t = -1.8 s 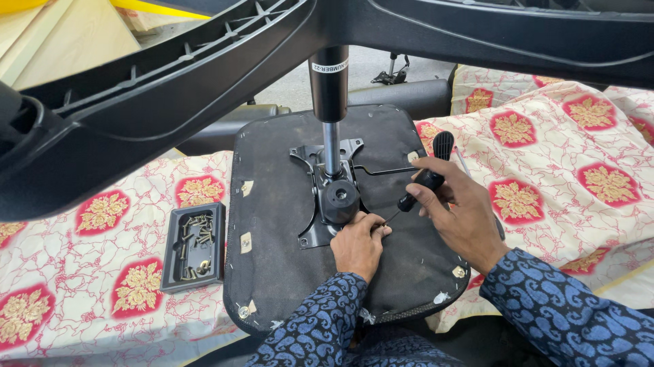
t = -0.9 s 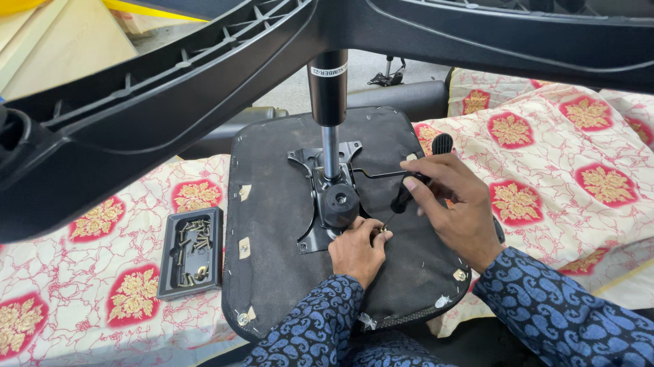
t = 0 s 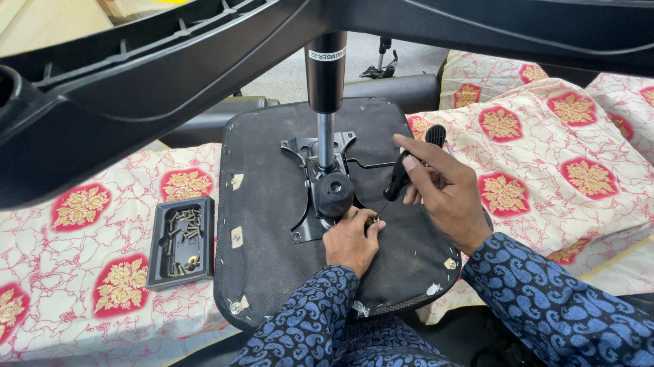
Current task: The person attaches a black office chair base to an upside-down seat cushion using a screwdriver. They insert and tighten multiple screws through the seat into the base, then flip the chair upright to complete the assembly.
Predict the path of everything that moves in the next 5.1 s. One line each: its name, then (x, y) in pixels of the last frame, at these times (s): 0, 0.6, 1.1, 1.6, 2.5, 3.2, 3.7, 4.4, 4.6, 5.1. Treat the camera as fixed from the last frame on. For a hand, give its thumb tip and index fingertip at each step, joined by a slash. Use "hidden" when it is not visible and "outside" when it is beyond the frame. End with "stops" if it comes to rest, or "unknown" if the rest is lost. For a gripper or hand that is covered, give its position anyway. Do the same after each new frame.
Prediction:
large black-handled screwdriver: (394, 187) (394, 189) (395, 186) (396, 186) (397, 185) (398, 187) (399, 189) (403, 192) (404, 195) (401, 188)
left hand: (383, 222)/(374, 218) (382, 222)/(374, 217) (383, 222)/(373, 217) (383, 222)/(373, 217) (383, 222)/(373, 217) (389, 226)/(368, 206) stops
right hand: (407, 166)/(398, 144) (398, 170)/(397, 150) (398, 170)/(395, 152) (405, 160)/(398, 144) (416, 157)/(405, 131) (409, 170)/(407, 145) (417, 166)/(411, 140) (404, 165)/(405, 150) (416, 166)/(410, 140) (421, 155)/(410, 130)

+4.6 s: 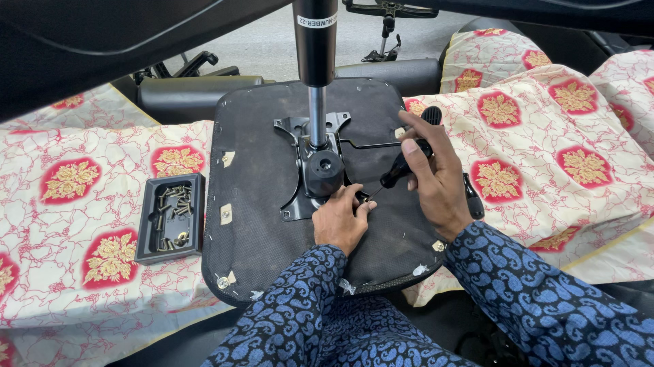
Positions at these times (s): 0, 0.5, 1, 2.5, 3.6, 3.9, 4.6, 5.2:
large black-handled screwdriver: (392, 174) (390, 166) (389, 165) (382, 165) (384, 171) (377, 170) (384, 170) (386, 169)
right hand: (405, 144)/(401, 118) (410, 133)/(401, 108) (405, 134)/(394, 113) (395, 138)/(387, 121) (389, 139)/(385, 121) (389, 144)/(380, 129) (396, 140)/(387, 121) (409, 134)/(396, 114)

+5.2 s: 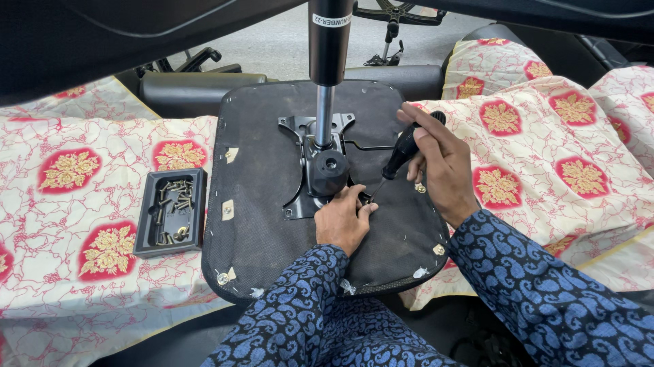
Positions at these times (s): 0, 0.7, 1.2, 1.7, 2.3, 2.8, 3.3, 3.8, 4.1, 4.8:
right hand: (419, 132)/(406, 111) (403, 132)/(400, 117) (403, 134)/(402, 117) (396, 137)/(397, 116) (401, 134)/(402, 115) (400, 137)/(404, 117) (397, 137)/(398, 115) (395, 138)/(396, 118) (407, 139)/(405, 112) (398, 136)/(396, 116)

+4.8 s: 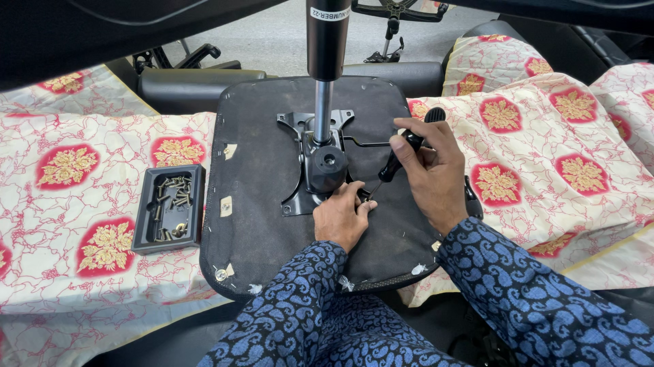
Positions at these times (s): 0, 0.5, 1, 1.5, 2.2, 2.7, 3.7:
large black-handled screwdriver: (390, 168) (388, 170) (389, 170) (391, 170) (391, 167) (384, 167) (487, 179)
right hand: (397, 137)/(396, 118) (392, 141)/(393, 125) (392, 143)/(395, 123) (396, 142)/(396, 126) (411, 140)/(404, 119) (388, 146)/(390, 124) (521, 189)/(500, 195)

